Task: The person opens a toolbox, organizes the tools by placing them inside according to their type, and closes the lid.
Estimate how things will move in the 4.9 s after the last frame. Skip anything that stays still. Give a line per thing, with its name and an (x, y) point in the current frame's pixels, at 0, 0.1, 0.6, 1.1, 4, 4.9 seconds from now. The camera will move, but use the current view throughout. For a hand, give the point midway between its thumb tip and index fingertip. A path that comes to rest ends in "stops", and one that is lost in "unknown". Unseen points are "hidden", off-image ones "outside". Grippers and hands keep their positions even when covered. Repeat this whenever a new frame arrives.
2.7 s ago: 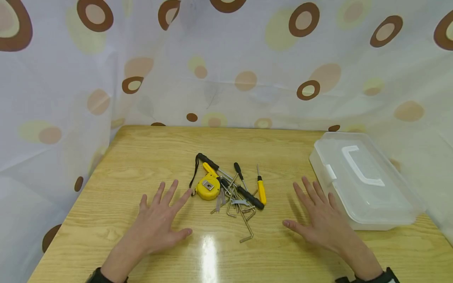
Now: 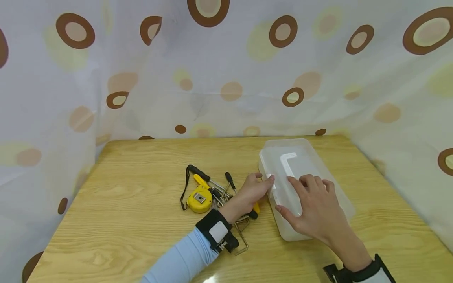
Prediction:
left hand: (271, 174) (272, 175) (274, 174) (270, 176) (290, 227) (297, 217)

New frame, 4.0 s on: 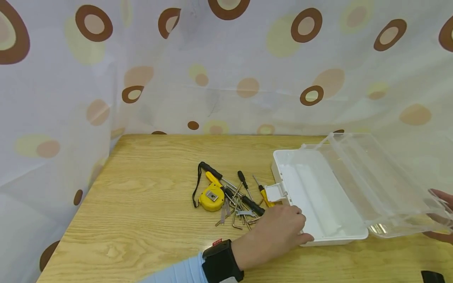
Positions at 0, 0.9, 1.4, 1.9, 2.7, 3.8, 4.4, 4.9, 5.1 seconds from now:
white plastic toolbox with clear lid: (320, 197) (326, 190) (336, 187) stops
yellow tape measure: (212, 199) (212, 199) (212, 199) (212, 199) (212, 199) (209, 201) (226, 185) (306, 149) (350, 145)
left hand: (306, 233) (313, 223) (326, 216) (257, 199) (172, 232) (177, 224) (186, 213) (194, 198) (196, 197)

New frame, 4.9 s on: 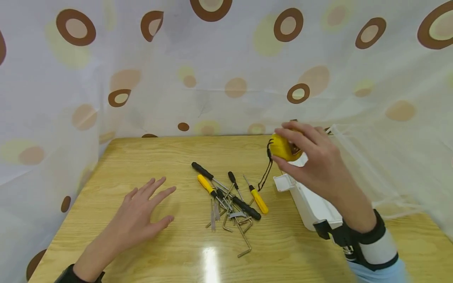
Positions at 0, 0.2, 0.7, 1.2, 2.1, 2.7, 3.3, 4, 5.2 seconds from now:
yellow tape measure: (285, 146) (327, 140) (347, 161) (312, 182) (314, 200) stops
large black-handled screwdriver: (241, 204) (241, 204) (241, 204) (241, 204) (241, 204) (241, 204) (241, 204) (252, 194) (339, 169)
left hand: (182, 199) (184, 199) (196, 205) (190, 206) (187, 207) (192, 205) (200, 203) (199, 203) (221, 219)
right hand: (278, 147) (317, 139) (337, 161) (310, 187) (314, 200) (275, 197) (253, 211) (263, 196) (345, 175)

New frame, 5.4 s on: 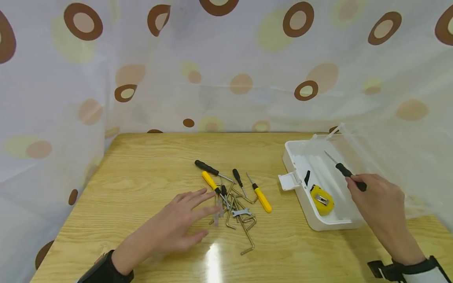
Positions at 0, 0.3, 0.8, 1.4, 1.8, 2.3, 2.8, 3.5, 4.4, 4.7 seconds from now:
yellow-handled screwdriver: (260, 195) (260, 195) (260, 195) (258, 192) (244, 188) (239, 193) (281, 177) (343, 170) (369, 179) (369, 179)
left hand: (221, 218) (214, 217) (208, 219) (190, 209) (179, 204) (176, 202) (199, 198) (218, 213) (213, 214) unknown
right hand: (351, 178) (349, 177) (276, 200) (262, 197) (254, 195) (252, 198) (290, 185) (348, 179) (316, 175) (260, 194)

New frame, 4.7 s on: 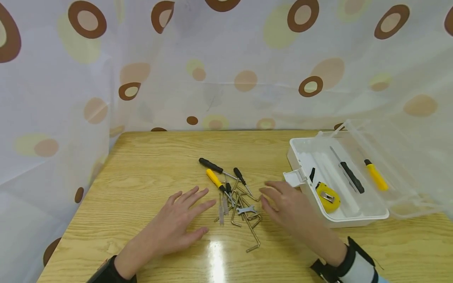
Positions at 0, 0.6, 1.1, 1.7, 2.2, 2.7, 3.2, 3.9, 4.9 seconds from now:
yellow-handled screwdriver: (219, 185) (229, 180) (249, 174) (262, 166) (290, 159) (331, 159) (353, 167) (371, 172) (371, 172)
right hand: (265, 192) (234, 190) (257, 183) (269, 173) (297, 166) (337, 169) (357, 177) (307, 180) (233, 200)

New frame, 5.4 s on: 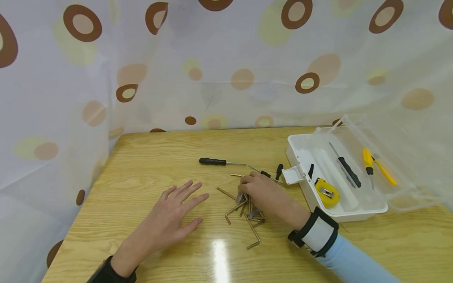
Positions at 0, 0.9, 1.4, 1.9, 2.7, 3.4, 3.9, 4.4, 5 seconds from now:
thin flat metal blade: hidden (284, 167) (329, 157) (347, 156) (362, 174) stops
thin flat metal blade: (239, 197) (239, 197) (239, 197) (239, 197) (239, 197) hidden hidden (242, 186) (277, 174)
left hand: (212, 205) (206, 199) (214, 199) (225, 206) (225, 207) (216, 206) (208, 207) (205, 205) (216, 204)
right hand: (249, 190) (278, 164) (323, 154) (344, 155) (301, 169) (242, 198) (244, 193) (249, 183) (278, 171)

